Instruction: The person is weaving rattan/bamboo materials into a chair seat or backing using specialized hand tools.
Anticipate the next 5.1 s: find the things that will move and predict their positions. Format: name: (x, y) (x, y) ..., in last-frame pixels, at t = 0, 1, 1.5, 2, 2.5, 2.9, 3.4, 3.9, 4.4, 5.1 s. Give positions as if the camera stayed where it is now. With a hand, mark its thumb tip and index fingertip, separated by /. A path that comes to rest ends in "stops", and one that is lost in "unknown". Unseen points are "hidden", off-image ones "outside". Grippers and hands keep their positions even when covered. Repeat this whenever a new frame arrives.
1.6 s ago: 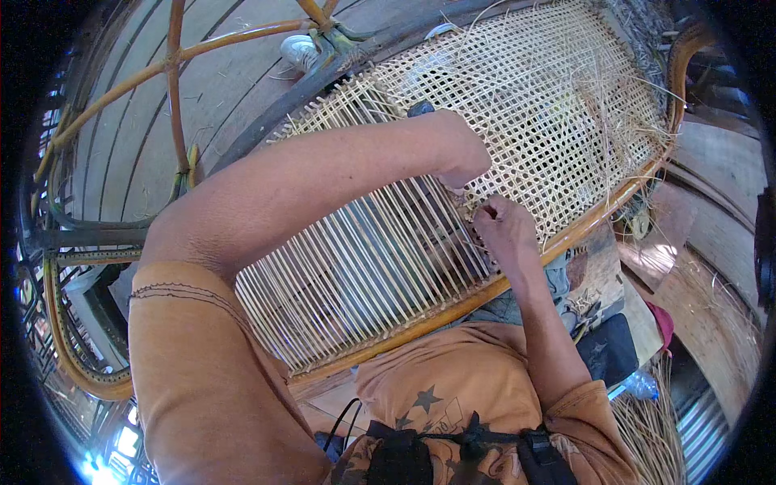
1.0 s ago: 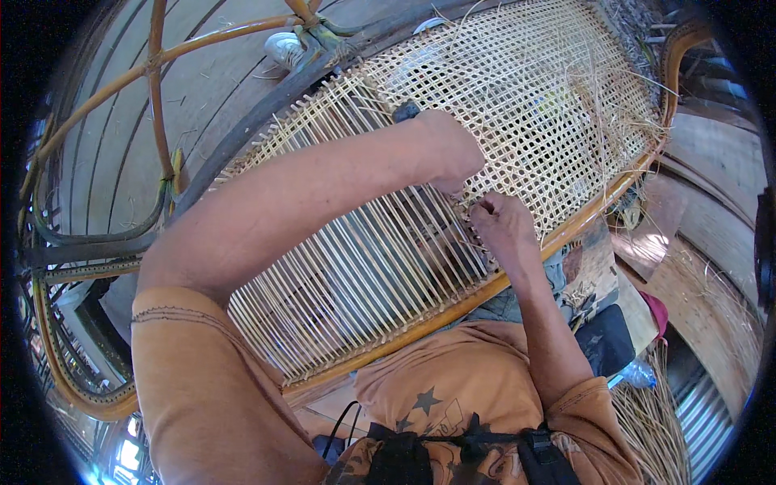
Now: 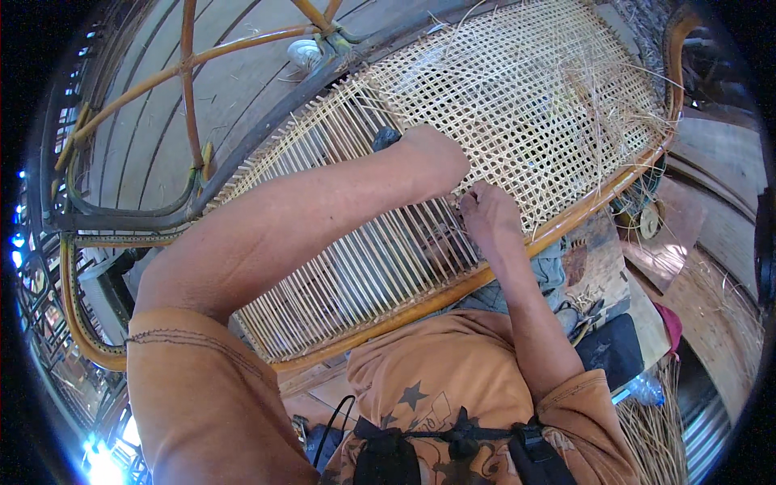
knife with black wrapped handle: (388, 139) (414, 109) (409, 113) (415, 154) (407, 159) (433, 166) (436, 157) (439, 153) (424, 149) (426, 151)
left hand: (436, 179)/(431, 176) (444, 168)/(440, 166) (446, 172)/(446, 165) (429, 136)/(426, 138) (375, 99)/(388, 127) (422, 101)/(429, 127) (429, 90)/(429, 119) (436, 86)/(431, 111) (407, 84)/(410, 105) (406, 84)/(409, 109)
right hand: (466, 196)/(471, 200) (469, 200)/(472, 202) (453, 186)/(465, 178) (452, 181)/(455, 181) (461, 195)/(459, 178) (484, 199)/(484, 185) (483, 202)/(485, 192) (483, 200)/(486, 190) (462, 206)/(468, 199) (473, 207)/(484, 206)

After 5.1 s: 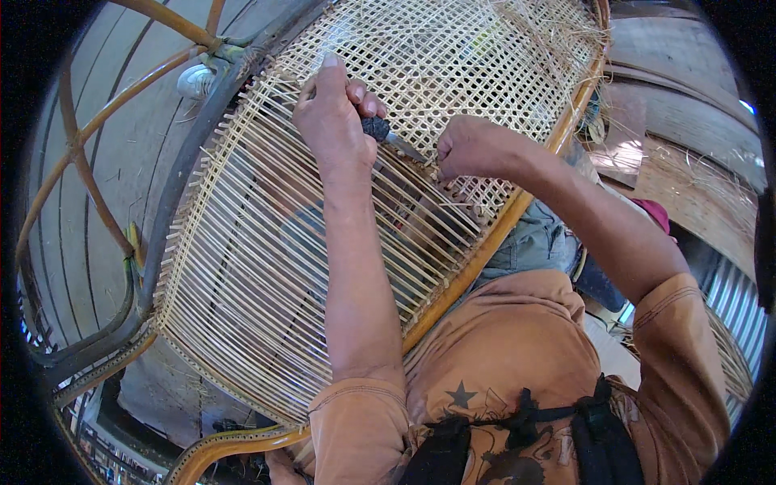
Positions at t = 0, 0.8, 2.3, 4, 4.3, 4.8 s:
knife with black wrapped handle: (378, 130) (375, 129) (351, 179) (397, 169) (391, 170) (381, 176)
left hand: (330, 58)/(342, 87) (329, 58)/(340, 81) (274, 117)/(301, 146) (346, 128)/(347, 140) (330, 136)/(337, 149) (315, 155)/(327, 165)
right hand: (446, 174)/(456, 169) (436, 162)/(444, 159) (434, 157)/(441, 157) stops

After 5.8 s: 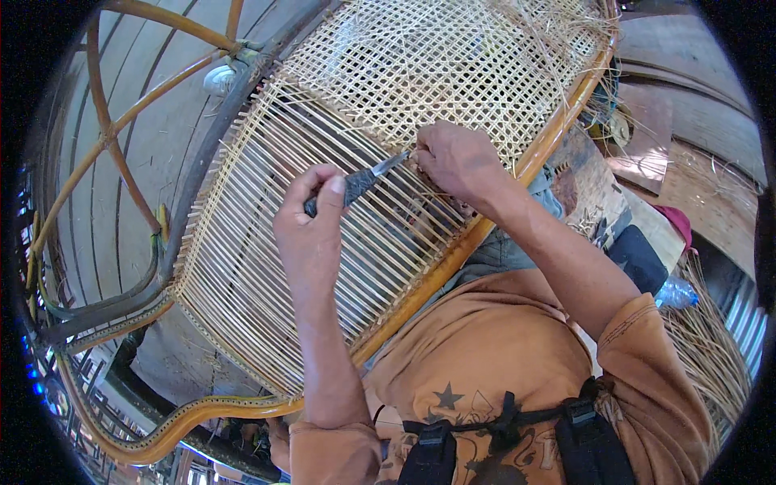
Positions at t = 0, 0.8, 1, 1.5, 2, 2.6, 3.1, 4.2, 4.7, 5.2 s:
knife with black wrapped handle: (358, 183) (384, 171) (386, 171) (382, 170) (394, 159) (403, 155) hidden (404, 168) (498, 108) (448, 92)
left hand: (326, 174)/(327, 169) (377, 194)/(362, 196) (378, 193)/(362, 200) (373, 186)/(361, 202) (384, 173)/(372, 181) (387, 161)/(372, 179) (389, 160)/(371, 175) (430, 142)/(441, 165) (392, 156)/(373, 161) (397, 156)/(382, 159)
right hand: (421, 153)/(431, 153) (421, 154)/(425, 155) (420, 154)/(425, 154) (416, 147)/(423, 149) (420, 147)/(426, 146) (428, 155)/(430, 152) (422, 152)/(424, 148) (457, 212)/(437, 195) (479, 115)/(483, 102) (420, 114)/(427, 90)

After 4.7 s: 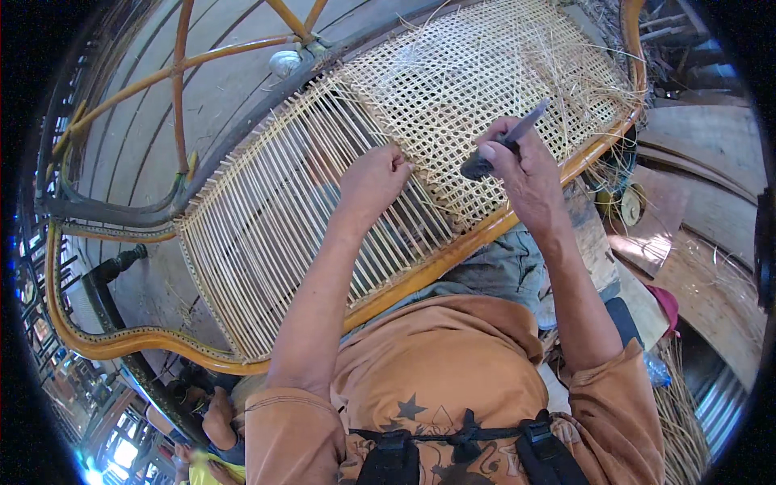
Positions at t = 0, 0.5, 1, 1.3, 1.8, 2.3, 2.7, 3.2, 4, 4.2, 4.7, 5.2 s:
knife with black wrapped handle: (503, 143) (463, 119) (461, 129) (457, 202) (445, 200) (443, 201) (465, 226) (458, 212) (460, 221) (460, 218) (469, 215) (465, 209)
left hand: (410, 168)/(393, 168) (414, 169)/(402, 169) (408, 168)/(401, 168) (408, 172)/(395, 176) (404, 176)/(389, 181) (405, 176)/(389, 182) (434, 222)/(432, 223) (463, 209)/(488, 235) (468, 221)/(488, 247) (467, 218)/(485, 251) (473, 215)/(488, 247) (467, 209)/(489, 240)
right hand: (486, 144)/(493, 137) (437, 130)/(448, 114) (442, 136)/(450, 134) (453, 207)/(468, 214) (447, 219)/(460, 217) (447, 220)/(459, 222) (470, 247)/(480, 241) (476, 234)/(485, 229) (486, 249)/(492, 237) (486, 248)/(493, 237) (487, 234)/(494, 232) (485, 236)/(493, 230)

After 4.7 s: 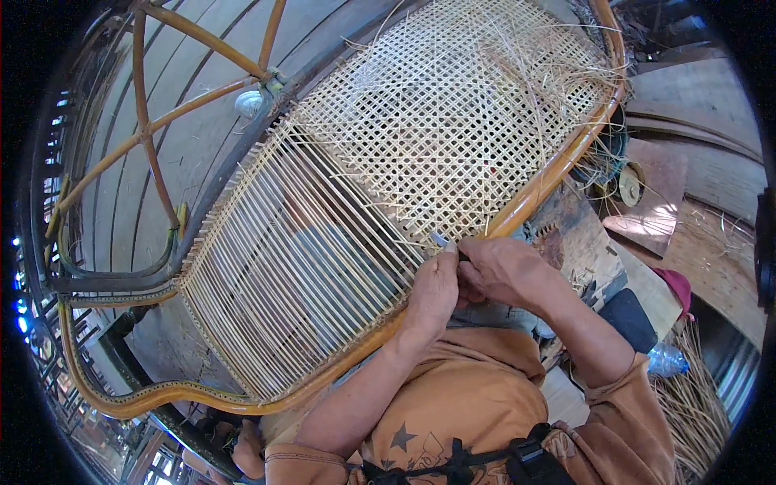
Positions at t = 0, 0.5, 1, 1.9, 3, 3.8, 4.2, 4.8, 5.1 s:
knife with black wrapped handle: (446, 245) (440, 240) (437, 233) (440, 283) (425, 308) (429, 305) (427, 301) (439, 165) (429, 160)
left hand: (450, 244)/(472, 273) (443, 239)/(471, 267) (441, 231)/(469, 251) (427, 253)/(442, 268) (432, 275)/(435, 288) (440, 273)/(439, 285) (452, 268)/(454, 273) (463, 174)/(451, 193) (446, 166)/(430, 184)
right hand: (467, 262)/(475, 257) (464, 266)/(473, 257) (457, 256)/(469, 249) (449, 312)/(463, 268) (535, 88)/(537, 91) (600, 102)/(594, 93) (534, 198)/(529, 183) (597, 149)/(604, 135) (576, 110)/(581, 113)

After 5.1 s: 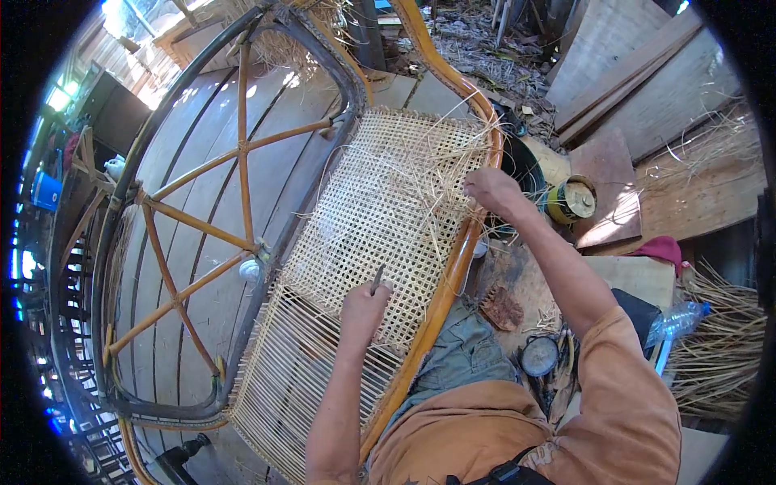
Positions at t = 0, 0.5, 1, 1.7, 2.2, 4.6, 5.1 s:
knife with black wrapped handle: (375, 286) (327, 268) (386, 340) (401, 378) (366, 365) (384, 374) (370, 398)
thin rattan strand: (461, 194) (480, 210) (415, 334) (411, 369) (406, 348) (411, 367) hidden
left hand: (386, 286)/(384, 302) (335, 265)/(327, 268) (409, 335)/(410, 331) (411, 376)/(410, 379) (377, 370)/(379, 375) (404, 374)/(400, 373) (369, 371)/(373, 363)
right hand: (468, 188)/(476, 186) (500, 210)/(495, 208) (422, 338)/(422, 341) (416, 368)/(417, 370) (433, 331)/(432, 336) (424, 373)/(426, 371) (513, 343)/(513, 337)

